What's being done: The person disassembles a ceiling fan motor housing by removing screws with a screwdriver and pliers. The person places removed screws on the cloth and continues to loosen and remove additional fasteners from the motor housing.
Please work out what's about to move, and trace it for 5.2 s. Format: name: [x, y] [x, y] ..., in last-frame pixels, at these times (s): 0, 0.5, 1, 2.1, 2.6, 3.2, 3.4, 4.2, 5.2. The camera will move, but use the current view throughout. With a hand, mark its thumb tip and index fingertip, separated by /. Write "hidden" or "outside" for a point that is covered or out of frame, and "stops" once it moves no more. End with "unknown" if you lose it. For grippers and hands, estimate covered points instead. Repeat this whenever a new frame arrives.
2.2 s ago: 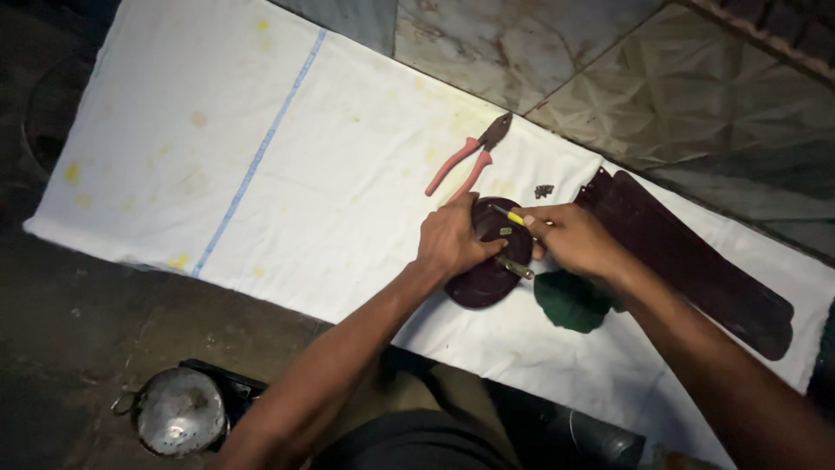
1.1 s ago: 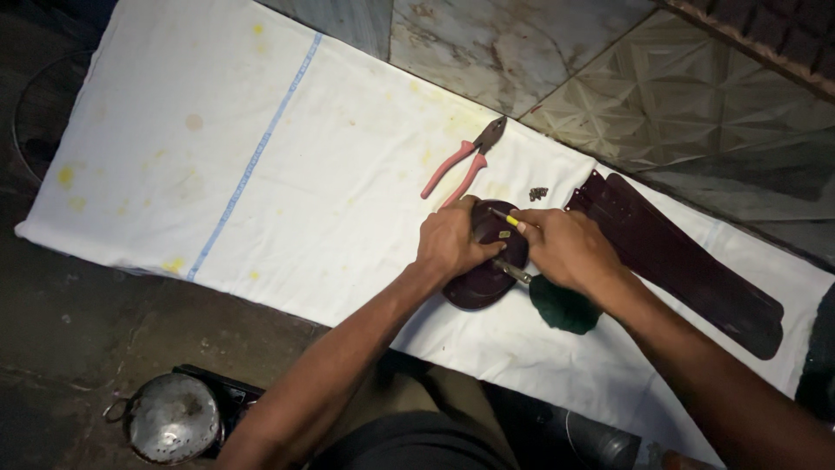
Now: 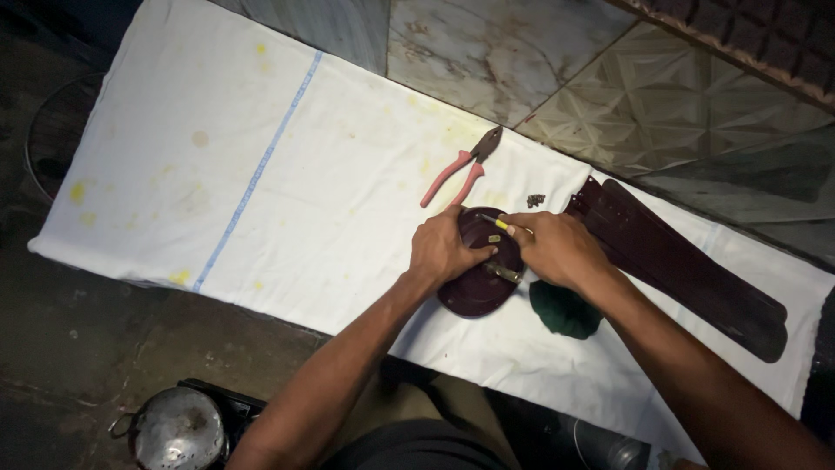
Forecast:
yellow and green screwdriver: [513, 230] [511, 230] [512, 229] [513, 223] [552, 261] [528, 235] [521, 220] [514, 214] [510, 216]
left hand: [494, 252]/[469, 219] [493, 253]/[469, 223] [493, 254]/[468, 217] [485, 251]/[462, 216] [462, 254]/[428, 239] [483, 237]/[437, 219] [492, 241]/[455, 204] stops
right hand: [512, 228]/[507, 219] [511, 229]/[506, 220] [512, 232]/[504, 220] [512, 224]/[511, 214] [549, 268]/[555, 258] [525, 240]/[531, 228] [517, 220]/[526, 207] [512, 218]/[517, 207] [510, 217]/[514, 205]

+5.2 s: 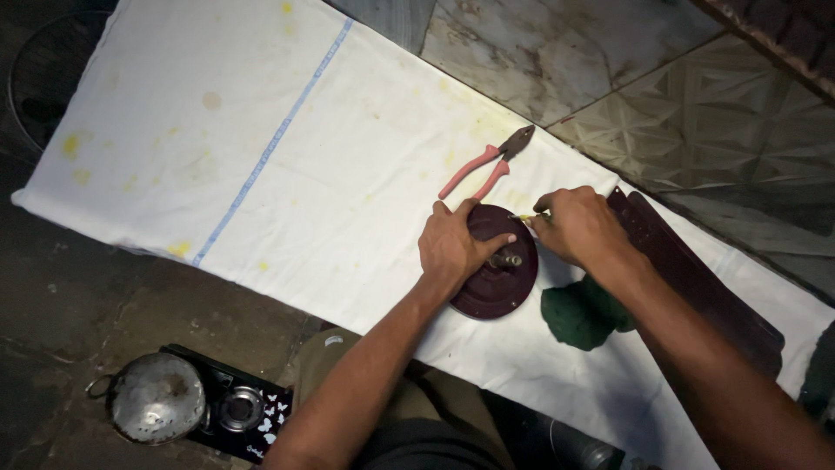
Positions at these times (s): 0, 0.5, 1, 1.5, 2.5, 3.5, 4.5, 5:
yellow and green screwdriver: [535, 219] [534, 218] [530, 217] [531, 214] [534, 220] [530, 251] [530, 243] [526, 242]
right hand: [536, 221]/[539, 208] [533, 217]/[539, 213] [529, 223]/[535, 218] [539, 222]/[538, 220] [534, 219]/[540, 214] [526, 257]/[530, 243] [535, 248]/[524, 241] [532, 250]/[524, 228]

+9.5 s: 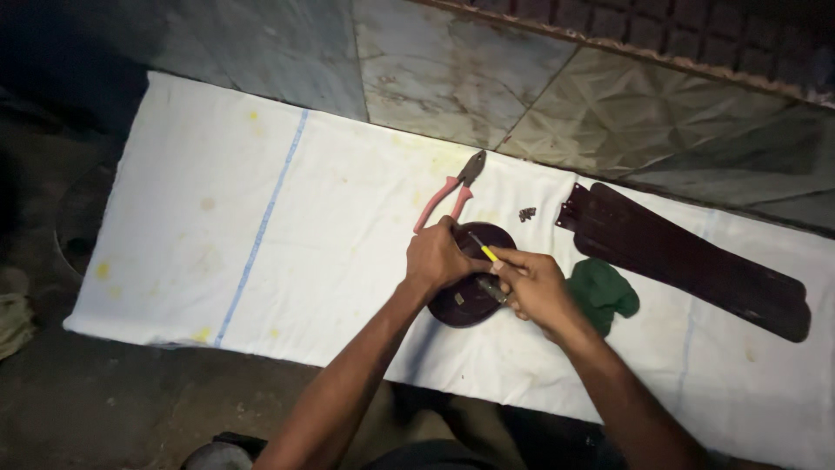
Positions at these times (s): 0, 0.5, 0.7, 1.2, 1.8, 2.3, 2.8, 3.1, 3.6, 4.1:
yellow and green screwdriver: [497, 261] [501, 260] [502, 259] [509, 259] [496, 259] [493, 259] [495, 261] [529, 248] [510, 245] hidden
left hand: [494, 268]/[454, 234] [492, 267]/[463, 244] [492, 269]/[460, 244] [491, 272]/[465, 243] [491, 267]/[462, 244] [494, 269]/[460, 244] [492, 269]/[457, 244] [481, 269]/[445, 247] [470, 267]/[441, 239] [454, 261]/[434, 232]
right hand: [497, 265]/[487, 251] [504, 268]/[492, 249] [506, 260]/[489, 248] [511, 271]/[499, 252] [503, 265]/[489, 252] [498, 261]/[488, 249] [504, 265]/[491, 250] [528, 252]/[531, 251] [514, 253]/[520, 243] [448, 203]/[464, 210]

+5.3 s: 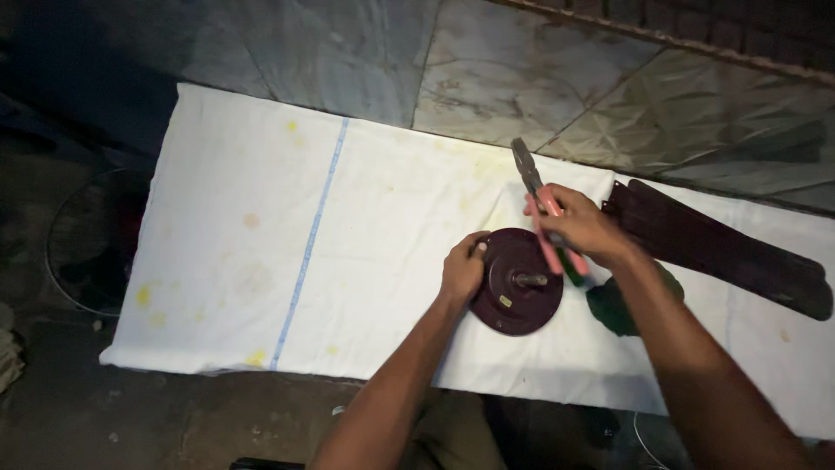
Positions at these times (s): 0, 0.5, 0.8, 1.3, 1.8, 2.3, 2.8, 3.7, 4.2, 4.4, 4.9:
round maroon fan motor housing: [515, 282] [511, 280] [510, 282] [512, 279] [512, 270] [519, 251] [524, 246] [527, 248] [524, 248] [520, 251] [522, 256]
pink-handled pliers: [541, 198] [567, 243] [572, 258] [551, 260] [541, 240] [562, 227] [572, 233] [577, 233] [570, 223] [565, 225] [579, 239]
left hand: [481, 245]/[486, 235] [479, 239]/[478, 236] [482, 241]/[482, 235] [486, 241]/[485, 233] [490, 233]/[487, 222] [499, 225]/[496, 206] [498, 228]/[499, 206] [502, 235]/[504, 210] [503, 234]/[505, 208] [504, 232]/[504, 207] [525, 251]/[506, 207]
right hand: [541, 219]/[531, 206] [569, 262]/[566, 252] [570, 263]/[553, 262] [581, 268]/[545, 271] [592, 253]/[543, 261] [608, 244]/[553, 250] [601, 255]/[558, 268] [601, 267]/[566, 270] [594, 262]/[567, 261] [585, 254]/[574, 258] [614, 267]/[564, 269]

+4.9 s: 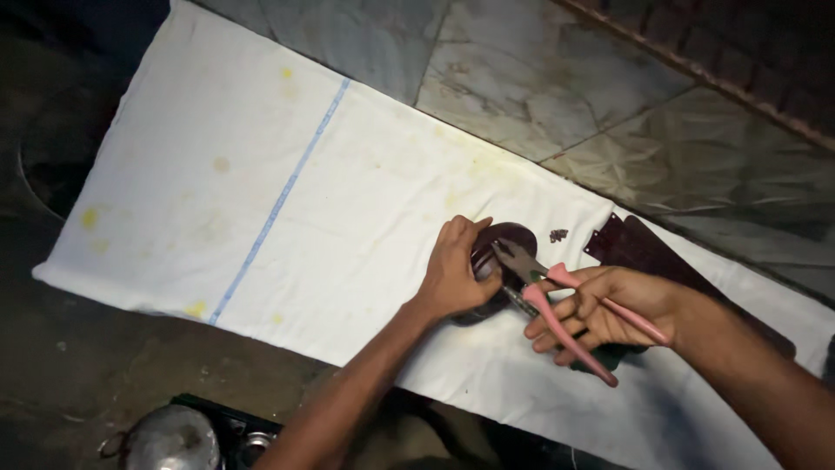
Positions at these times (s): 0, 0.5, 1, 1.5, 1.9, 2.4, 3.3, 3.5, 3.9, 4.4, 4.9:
round maroon fan motor housing: [494, 273] [494, 279] [507, 268] [512, 260] [515, 258] [513, 258] [508, 267] [510, 271] [511, 269] [518, 260] [517, 256]
pink-handled pliers: [545, 283] [535, 291] [552, 300] [551, 309] [553, 305] [549, 304] [551, 310] [543, 312] [541, 313] [541, 309] [542, 305]
left hand: [498, 268]/[489, 217] [502, 281]/[489, 229] [505, 281]/[506, 223] [511, 282]/[514, 225] [511, 283]/[512, 224] [508, 284]/[508, 225] [507, 289]/[512, 230] [508, 285]/[514, 231] [506, 285]/[512, 229] [508, 283]/[521, 223] [508, 281]/[518, 222]
right hand: [584, 308]/[534, 295] [555, 298]/[517, 302] [567, 315]/[520, 322] [586, 341]/[537, 330] [587, 338]/[542, 325] [578, 343]/[541, 328] [583, 338]/[518, 335] [579, 339]/[507, 336] [575, 341]/[507, 334] [567, 348]/[530, 330] [574, 339]/[538, 325]

